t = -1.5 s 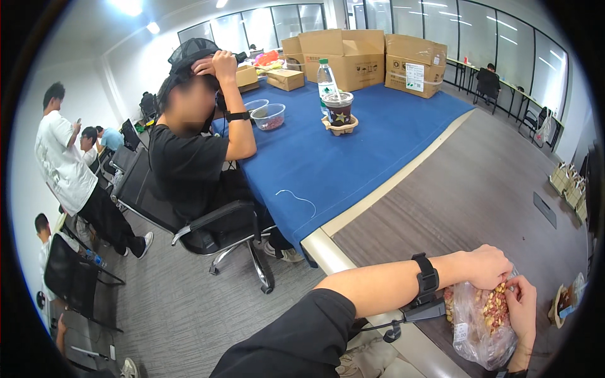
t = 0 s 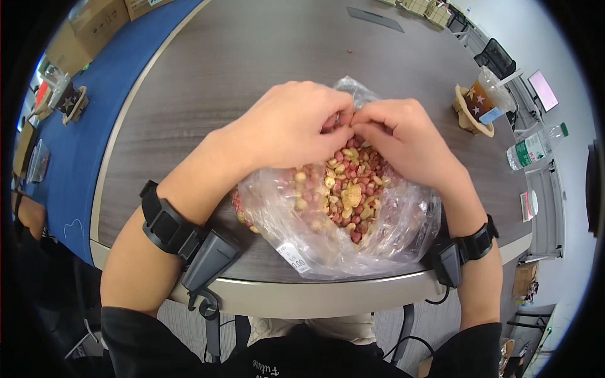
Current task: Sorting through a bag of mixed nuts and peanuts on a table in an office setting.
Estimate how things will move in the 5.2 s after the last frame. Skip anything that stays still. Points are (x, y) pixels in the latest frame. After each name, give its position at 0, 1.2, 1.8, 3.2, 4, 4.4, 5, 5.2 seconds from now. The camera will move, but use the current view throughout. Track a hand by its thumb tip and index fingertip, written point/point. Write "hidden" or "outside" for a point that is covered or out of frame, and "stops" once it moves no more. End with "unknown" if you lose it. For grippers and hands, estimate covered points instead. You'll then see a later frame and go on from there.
iced drink cup with straw and cardboard holder: (484, 100) (484, 100) (484, 100) (484, 100) (479, 105) (476, 100) (512, 130) (529, 171)
left hand: (342, 132)/(335, 123) (337, 144)/(343, 134) (353, 147)/(352, 138) (333, 143)/(336, 136) (335, 146)/(337, 137) (333, 142)/(331, 131) (353, 137)/(354, 129) (338, 139)/(346, 126)
right hand: (361, 128)/(362, 129) (377, 134)/(372, 124) (389, 126)/(389, 121) (526, 98)/(534, 97) (476, 97)/(501, 83) (471, 87)/(489, 72) (508, 132)/(531, 92) (504, 195)/(555, 128)

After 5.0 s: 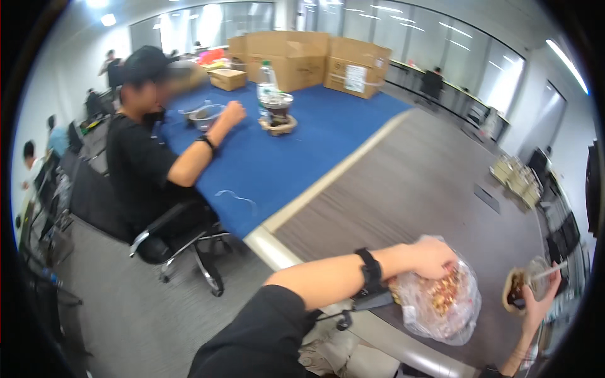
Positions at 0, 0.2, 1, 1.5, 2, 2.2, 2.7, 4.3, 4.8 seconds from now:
iced drink cup with straw and cardboard holder: (529, 285) (521, 297) (475, 347) (472, 350) (468, 349) (483, 349) (537, 273) hidden hidden
right hand: (529, 288)/(555, 261) (506, 314)/(550, 279) (440, 374)/(497, 356) (434, 377)/(494, 360) (457, 364)/(487, 355) (466, 359)/(508, 337) (541, 268)/(561, 262) (458, 261)/(460, 262) (454, 275)/(460, 269)

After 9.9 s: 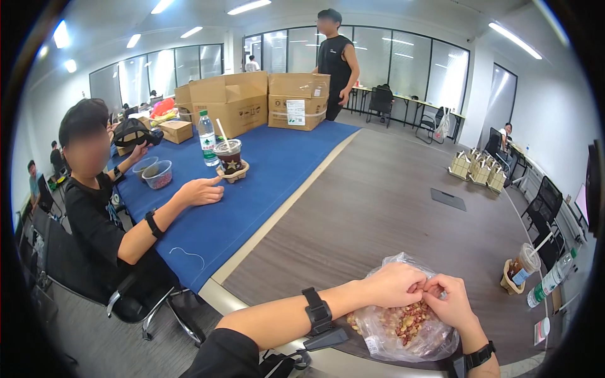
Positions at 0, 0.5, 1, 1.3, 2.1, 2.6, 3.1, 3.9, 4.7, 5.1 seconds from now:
left hand: (418, 292)/(413, 287) (420, 291)/(413, 288) (422, 290)/(415, 287) (424, 287)/(416, 285) (424, 284)/(422, 281) (425, 282)/(421, 280) (432, 279)/(427, 282) (428, 277)/(427, 280) stops
right hand: (424, 291)/(427, 288) (425, 291)/(428, 287) (425, 291)/(430, 288) (425, 290)/(432, 286) (428, 285)/(434, 280) (431, 283)/(434, 279) (432, 280)/(436, 276) (429, 281)/(433, 275) (432, 281)/(431, 274) (435, 276)/(431, 272)

